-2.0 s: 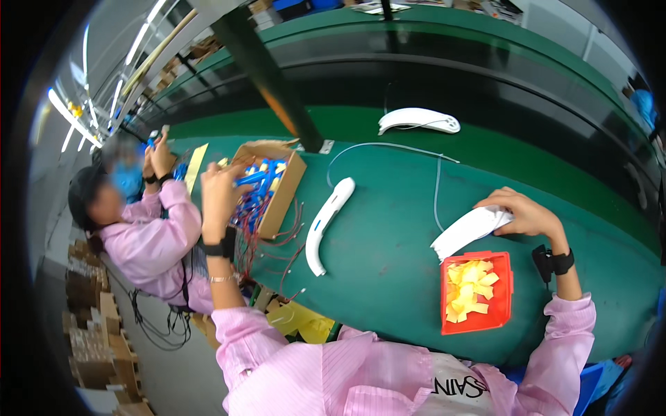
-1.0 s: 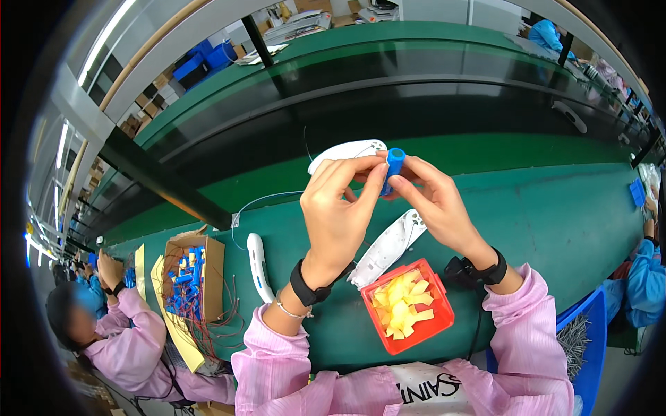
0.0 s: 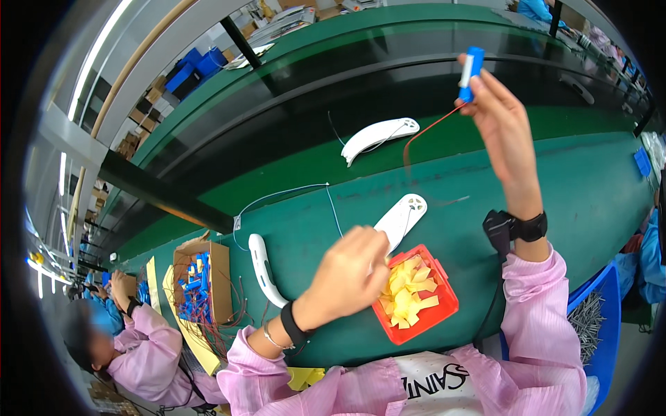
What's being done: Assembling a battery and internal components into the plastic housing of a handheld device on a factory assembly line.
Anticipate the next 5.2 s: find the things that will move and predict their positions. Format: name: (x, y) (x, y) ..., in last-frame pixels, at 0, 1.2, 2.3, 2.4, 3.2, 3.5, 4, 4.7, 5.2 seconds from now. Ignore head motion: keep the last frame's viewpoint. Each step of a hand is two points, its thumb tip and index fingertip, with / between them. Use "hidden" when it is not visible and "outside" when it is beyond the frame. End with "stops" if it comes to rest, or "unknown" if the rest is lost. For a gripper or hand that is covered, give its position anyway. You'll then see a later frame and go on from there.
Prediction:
white curved plastic housing: (379, 134) (399, 95) (456, 121) (439, 115) (250, 184) stops
blue battery with wires: (470, 75) (412, 93) (436, 129) (416, 118) (248, 190) stops
blue battery with wires: hidden hidden hidden hidden hidden hidden (202, 268) (364, 160) (373, 152)
left hand: (378, 261)/(377, 256) (365, 100)/(391, 86) (431, 145)/(413, 131) (408, 123)/(397, 123) (194, 233)/(192, 238) (204, 281)/(197, 276) (207, 273)/(196, 268) (362, 169)/(357, 150) (361, 164)/(347, 152)
right hand: (479, 82)/(463, 64) (401, 122)/(406, 106) (436, 110)/(425, 79) (430, 103)/(429, 83) (453, 98)/(434, 91) (425, 114)/(410, 115) (422, 123)/(403, 126) (378, 166)/(363, 141) (381, 170)/(372, 135)

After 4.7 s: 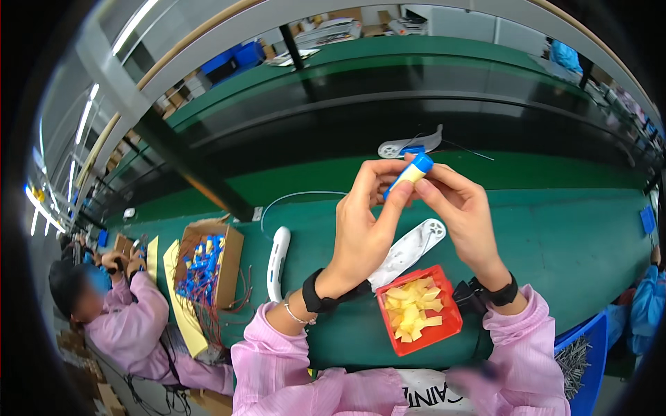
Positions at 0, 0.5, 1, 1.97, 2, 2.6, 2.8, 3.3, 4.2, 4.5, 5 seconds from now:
white curved plastic housing: (408, 251) (408, 251) (408, 251) (408, 251) (408, 251) (408, 251) (408, 251) (410, 179) (429, 143) (426, 145) (421, 141)
blue battery with wires: (409, 177) (416, 172) (413, 181) (489, 134) (498, 130) (546, 129) (535, 119) (501, 119) (430, 164) (425, 166) (415, 164)
yellow tape backing strip: (412, 175) (410, 174) (404, 177) (387, 220) (395, 242) (410, 266) (393, 236) (384, 168) hidden hidden hidden
left hand: (407, 184)/(404, 167) (407, 180)/(399, 166) (401, 181)/(399, 174) (377, 218)/(379, 214) (383, 240)/(382, 233) (413, 260)/(408, 252) (394, 236)/(376, 235) (400, 165)/(396, 166) (396, 152)/(423, 145) (396, 155)/(421, 148) (395, 163)/(416, 149)
right hand: (421, 184)/(410, 160) (422, 188)/(419, 157) (416, 191)/(420, 165) (495, 140)/(489, 123) (509, 132)/(501, 116) (557, 134)/(552, 118) (544, 129)/(540, 108) (514, 135)/(512, 106) (435, 175)/(440, 153) (432, 177)/(434, 158) (424, 184)/(425, 163)

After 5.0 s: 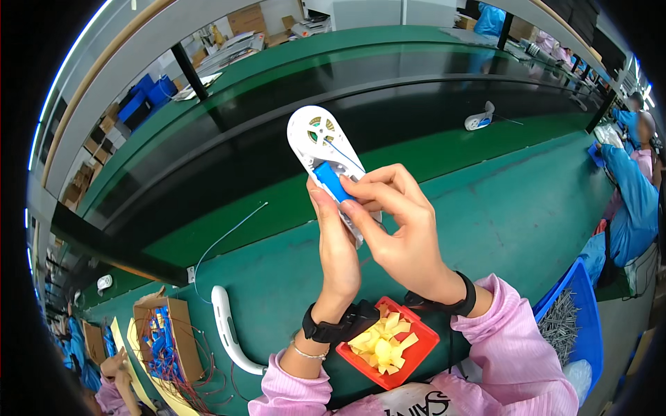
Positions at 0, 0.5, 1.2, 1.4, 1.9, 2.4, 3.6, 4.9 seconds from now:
white curved plastic housing: (326, 168) (382, 181) (304, 162) (457, 128) stops
white curved plastic housing: (227, 333) (227, 333) (227, 333) (227, 333) (227, 333) (222, 323) (395, 165) (370, 142)
blue battery with wires: (333, 183) (369, 178) (422, 150) (434, 144) (458, 132) stops
yellow tape backing strip: hidden hidden (339, 246) (339, 246) (352, 277) hidden hidden hidden
left hand: (306, 193)/(330, 162) (359, 187)/(367, 179) (281, 154)/(290, 150) (322, 170)/(328, 165) (352, 280)/(353, 270) (230, 331)/(213, 323) (381, 213)/(362, 164) (361, 214)/(340, 163)
right hand: (350, 209)/(345, 182) (370, 173)/(365, 146) (468, 103)/(443, 85) (496, 103)/(476, 82) (503, 106)/(480, 84) (476, 114)/(454, 94) (408, 151)/(371, 158) (362, 171)/(356, 142)

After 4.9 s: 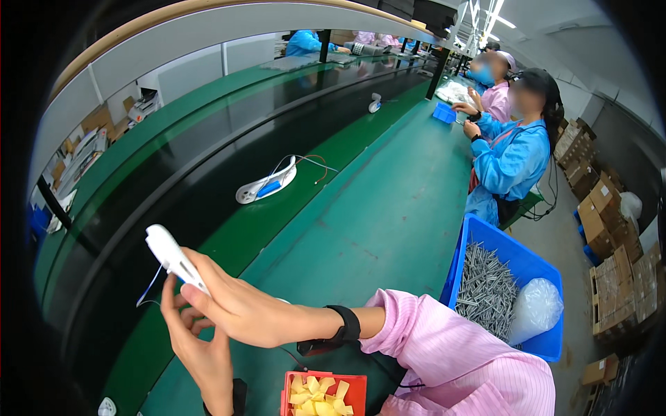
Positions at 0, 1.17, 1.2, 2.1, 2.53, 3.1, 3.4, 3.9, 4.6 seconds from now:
white curved plastic housing: (177, 260) (181, 313) (182, 310) (173, 322) (167, 332) (159, 344) (151, 356) (145, 365) (122, 409)
blue battery with wires: hidden (177, 292) (174, 292) (205, 289) (203, 293) (206, 294) (205, 298) (203, 294) (198, 307)
left hand: (222, 312)/(179, 276) (180, 316)/(173, 287) (179, 316)/(171, 286) (224, 314)/(202, 309) (219, 315)/(199, 311) (217, 314)/(200, 315) (219, 317)/(202, 319) (218, 314)/(200, 319) (215, 327)/(196, 330)
right hand: (189, 285)/(181, 250) (212, 252)/(194, 265) (212, 249)/(194, 262) (216, 270)/(197, 249) (212, 269)/(196, 246) (211, 275)/(197, 252) (208, 281)/(197, 255) (207, 281)/(195, 257) (195, 300)/(185, 268)

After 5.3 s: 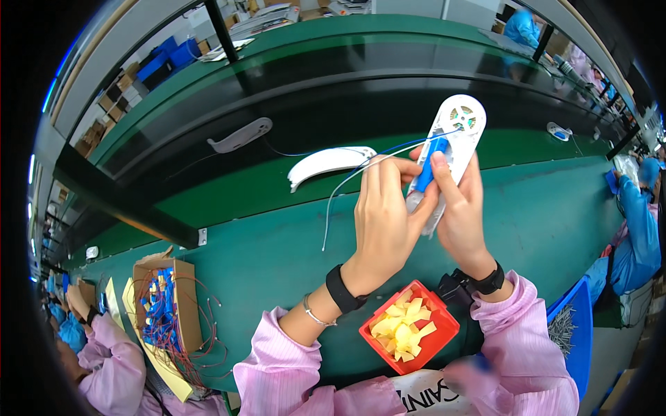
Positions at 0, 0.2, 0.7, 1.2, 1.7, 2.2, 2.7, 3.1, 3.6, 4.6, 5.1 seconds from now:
white curved plastic housing: (445, 161) (525, 142) (486, 117) (504, 132) stops
white curved plastic housing: (330, 161) (330, 161) (330, 161) (330, 161) (399, 158) (388, 271) (350, 270) (355, 266) (359, 251) stops
white curved plastic housing: (241, 136) (241, 136) (241, 136) (241, 136) (305, 139) (226, 341) (270, 289) stops
blue battery with wires: (431, 164) (454, 146) (476, 136) (493, 129) stops
blue battery with wires: hidden hidden hidden hidden hidden hidden hidden hidden (88, 259) (402, 154) (389, 171)
left hand: (431, 186)/(412, 172) (453, 175)/(434, 166) (469, 100)/(470, 111) (357, 98)/(356, 90) (280, 145)/(271, 139) (232, 313)/(231, 313) (133, 303)/(136, 303) (156, 299)/(155, 299) (98, 269)/(84, 262) (384, 162)/(373, 155) (373, 167)/(368, 157)
right hand: (443, 153)/(440, 133) (469, 137)/(459, 118) (570, 116)/(554, 102) (489, 134)/(482, 110) (423, 158)/(404, 138) (409, 242)/(385, 231) (379, 237)/(343, 244) (392, 237)/(339, 240) (392, 200)/(356, 173) (406, 152)/(384, 116) (393, 178)/(389, 152)

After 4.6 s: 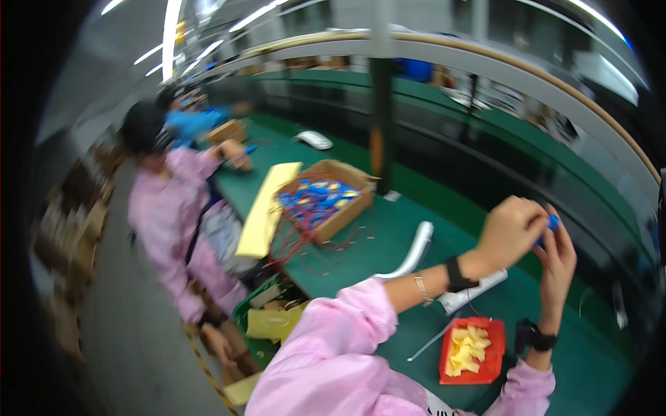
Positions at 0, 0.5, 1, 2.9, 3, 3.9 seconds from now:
white curved plastic housing: (471, 291) (471, 291) (471, 291) (545, 222) (545, 223) (546, 247)
blue battery with wires: (547, 227) (541, 230) (535, 231) (544, 228) (544, 229) (540, 241)
left hand: (542, 220)/(540, 215) (533, 224)/(533, 219) (526, 222)/(525, 222) (537, 242)/(532, 220) (537, 243)/(533, 221) (535, 254)/(533, 251)
right hand: (549, 229)/(548, 209) (538, 235)/(542, 225) (532, 236)/(536, 224) (539, 244)/(545, 231) (539, 244)/(545, 231) (551, 238)/(547, 228)

